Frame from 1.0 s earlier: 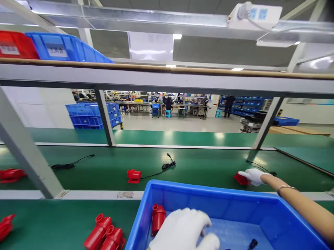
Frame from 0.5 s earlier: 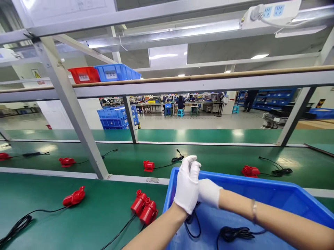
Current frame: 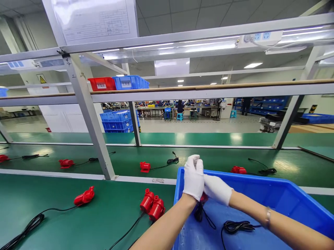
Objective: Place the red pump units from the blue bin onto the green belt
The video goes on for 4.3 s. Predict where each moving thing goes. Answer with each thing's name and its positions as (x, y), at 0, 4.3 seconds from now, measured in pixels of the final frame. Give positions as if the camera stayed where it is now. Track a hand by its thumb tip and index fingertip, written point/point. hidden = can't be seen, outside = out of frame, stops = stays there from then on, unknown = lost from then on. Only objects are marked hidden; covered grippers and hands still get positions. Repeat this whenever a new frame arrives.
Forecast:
left hand: (199, 160)/(199, 158) (217, 162)/(237, 177)

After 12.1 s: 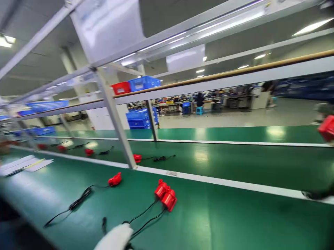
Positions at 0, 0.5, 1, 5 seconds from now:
red pump with black cord: hidden (248, 165) (130, 163) (130, 163)

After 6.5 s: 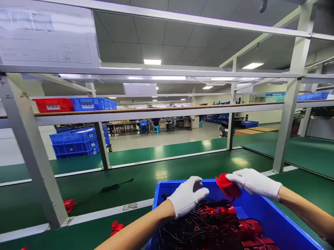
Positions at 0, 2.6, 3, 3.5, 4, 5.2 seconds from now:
red pump with black cord: (228, 186) (163, 174) stops
red pump with black cord: hidden (244, 220) (254, 214) (206, 190) (210, 196) (206, 168)
left hand: (210, 193)/(204, 182) (220, 204)/(224, 205) (220, 203)/(223, 207) (199, 175)/(215, 188) (200, 176)/(217, 192) unknown
right hand: (225, 176)/(239, 188) (239, 220)/(246, 219) (247, 202)/(261, 210) (214, 182)/(219, 197) (222, 197)/(227, 214) (204, 166)/(206, 165)

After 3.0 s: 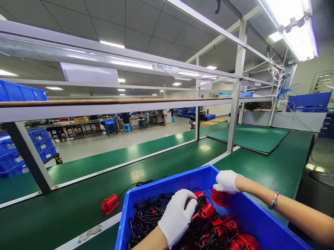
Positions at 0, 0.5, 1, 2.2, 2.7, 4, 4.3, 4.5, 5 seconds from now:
red pump with black cord: (220, 197) (179, 191) (184, 199) (179, 163) (175, 168) stops
red pump with black cord: hidden hidden hidden hidden hidden hidden (228, 206) (216, 210) (240, 234)
left hand: (194, 199)/(197, 202) (172, 175)/(188, 186) (173, 177)/(190, 191) unknown
right hand: (214, 188)/(224, 191) (187, 180)/(192, 194) (196, 196)/(201, 212) (177, 161)/(179, 159) (185, 170)/(188, 167) (211, 185)/(214, 184) (216, 161)/(215, 171) (228, 159)/(218, 168) (227, 165)/(221, 176)

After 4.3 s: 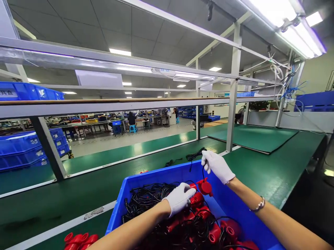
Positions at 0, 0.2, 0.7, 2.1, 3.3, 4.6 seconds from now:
red pump with black cord: (205, 187) (188, 184) (201, 197) (177, 179) (177, 183) (168, 164)
left hand: (195, 186)/(193, 191) (182, 174)/(193, 190) unknown
right hand: (202, 151)/(201, 161) (206, 147)/(200, 155) (205, 151)/(199, 160) (180, 181)/(179, 177) (184, 184)/(192, 190) (169, 155)/(173, 156)

